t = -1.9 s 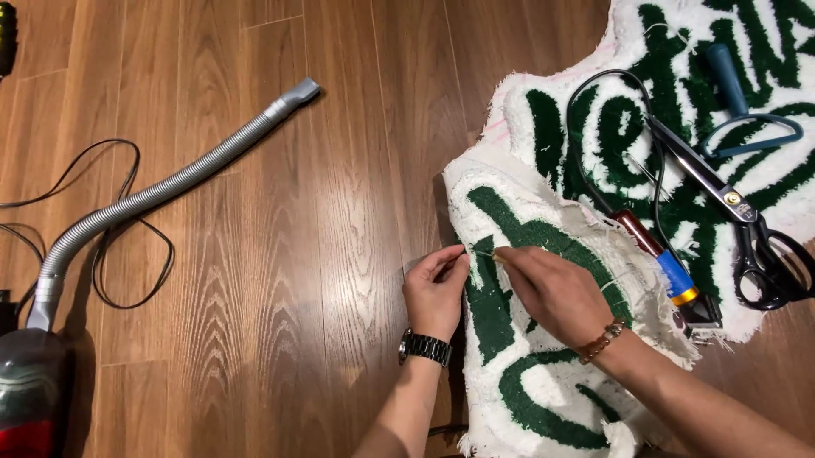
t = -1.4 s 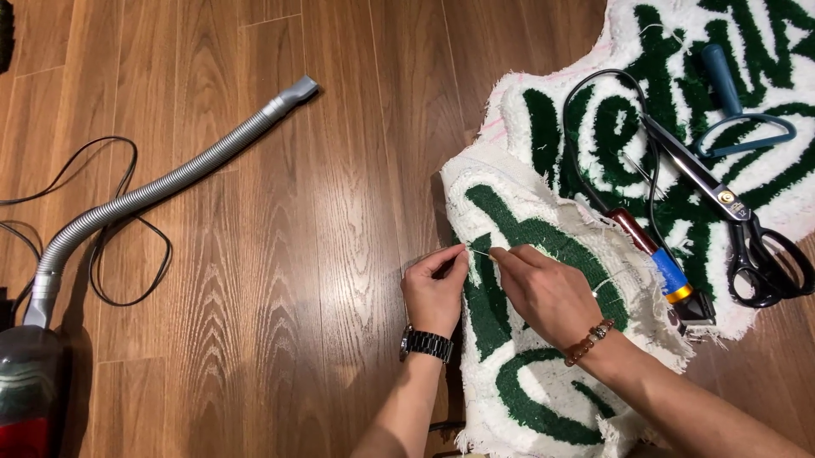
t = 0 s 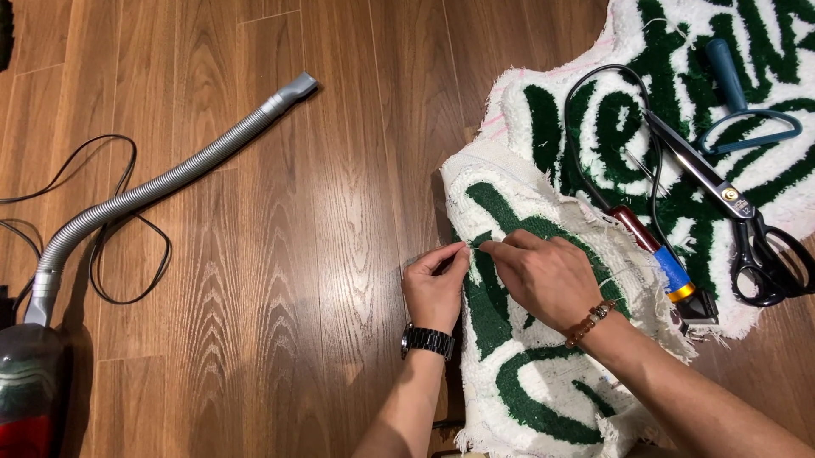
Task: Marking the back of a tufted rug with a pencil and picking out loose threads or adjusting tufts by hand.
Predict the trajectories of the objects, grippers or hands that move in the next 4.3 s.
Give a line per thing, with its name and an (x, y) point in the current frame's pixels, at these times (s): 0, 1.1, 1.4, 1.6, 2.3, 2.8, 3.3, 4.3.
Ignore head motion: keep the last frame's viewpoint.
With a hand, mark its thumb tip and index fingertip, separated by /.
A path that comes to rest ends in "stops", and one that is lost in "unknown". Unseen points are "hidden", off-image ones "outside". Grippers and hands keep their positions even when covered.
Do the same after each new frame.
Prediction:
right hand: (501, 259)/(490, 256) (498, 258)/(483, 253) (497, 256)/(481, 246) (496, 253)/(478, 246) (492, 255)/(478, 247) (492, 251)/(476, 241) (494, 251)/(480, 240) (500, 243)/(486, 233)

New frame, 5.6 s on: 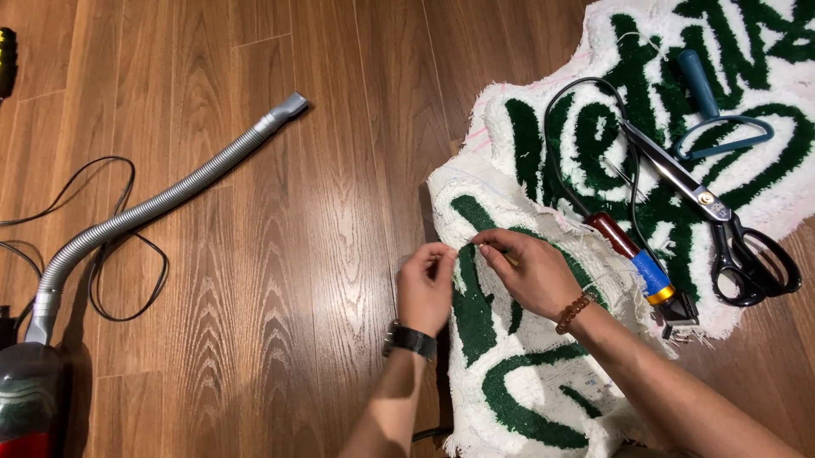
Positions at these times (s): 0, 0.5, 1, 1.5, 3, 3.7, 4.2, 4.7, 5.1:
wooden-handled needle pick: (474, 243) (478, 239) (482, 243) (485, 248) (502, 223) (495, 226) (496, 226) (493, 225) (486, 228)
left hand: (450, 254)/(450, 256) (448, 256)/(451, 248) (560, 167)/(574, 118) (444, 224)/(438, 215) (470, 271)/(433, 260) (458, 276)/(435, 265) stops
right hand: (490, 248)/(476, 239) (487, 246)/(478, 237) (506, 263)/(504, 258) (494, 254)/(482, 249) (478, 236)/(476, 238) (473, 233)/(468, 244) (474, 235)/(470, 242) (472, 233)/(465, 245) (466, 233)/(459, 247)

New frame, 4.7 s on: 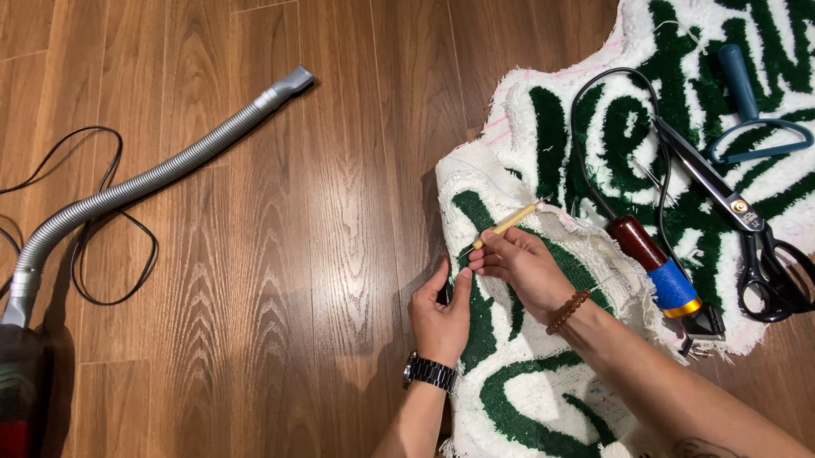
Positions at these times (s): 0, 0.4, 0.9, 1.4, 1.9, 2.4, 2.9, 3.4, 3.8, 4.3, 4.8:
wooden-handled needle pick: (508, 223) (501, 226) (509, 224) (509, 224) (509, 225) (517, 224) stops
left hand: (469, 273)/(446, 259) (468, 273)/(445, 260) (468, 270)/(440, 253) (461, 271)/(441, 247) (459, 273)/(440, 243) (452, 265)/(444, 230) (486, 260)/(471, 239) (461, 261)/(458, 244) (448, 249)/(441, 243) (446, 265)/(453, 255) (447, 254)/(450, 247)
right hand: (486, 230)/(477, 241) (480, 230)/(471, 243) (486, 233)/(477, 238) (487, 234)/(478, 238) (486, 235)/(479, 238) (494, 229)/(486, 233) (497, 227)/(491, 233) stops

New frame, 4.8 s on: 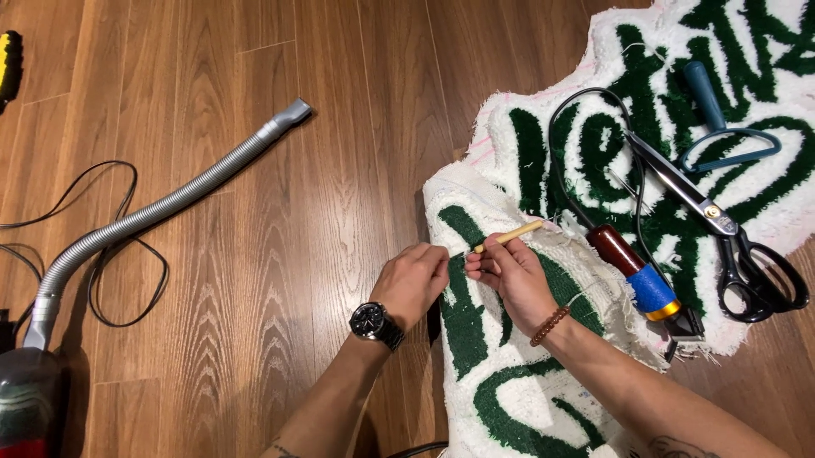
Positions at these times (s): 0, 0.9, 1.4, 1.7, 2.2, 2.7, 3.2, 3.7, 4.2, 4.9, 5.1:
wooden-handled needle pick: (511, 235) (512, 234) (510, 235) (509, 235) (509, 237) (510, 238) (509, 237) (502, 239) (503, 244) (476, 271) (467, 281)
left hand: (440, 268)/(443, 262) (440, 274)/(448, 265) (440, 269)/(441, 266) (439, 267)/(440, 267) (445, 274)/(441, 267) (445, 271)/(445, 273) (433, 271)/(437, 265) (468, 225)/(465, 215) (487, 189)/(498, 167) (442, 274)/(428, 258) (435, 272)/(425, 257)
right hand: (490, 237)/(484, 243) (490, 236)/(484, 242) (489, 236)/(483, 242) (489, 238)/(483, 244) (489, 239)/(483, 245) (489, 239)/(482, 245) (487, 241)/(481, 247) (484, 248)/(476, 251) (472, 250)/(472, 249) (480, 283)/(463, 252) (476, 295)/(451, 265)

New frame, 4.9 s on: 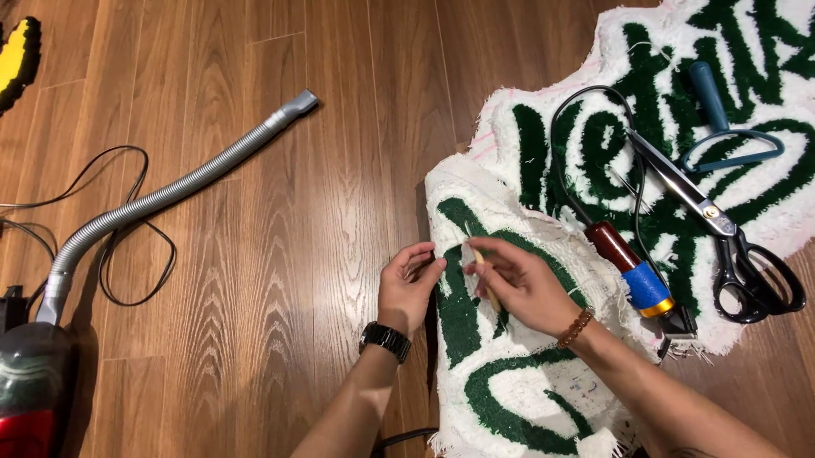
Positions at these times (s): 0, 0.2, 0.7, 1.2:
wooden-handled needle pick: (479, 258) (469, 269) (457, 270) (456, 269)
right hand: (482, 270)/(466, 239) (478, 282)/(454, 253) (465, 278)/(453, 265) (465, 276)/(453, 264)

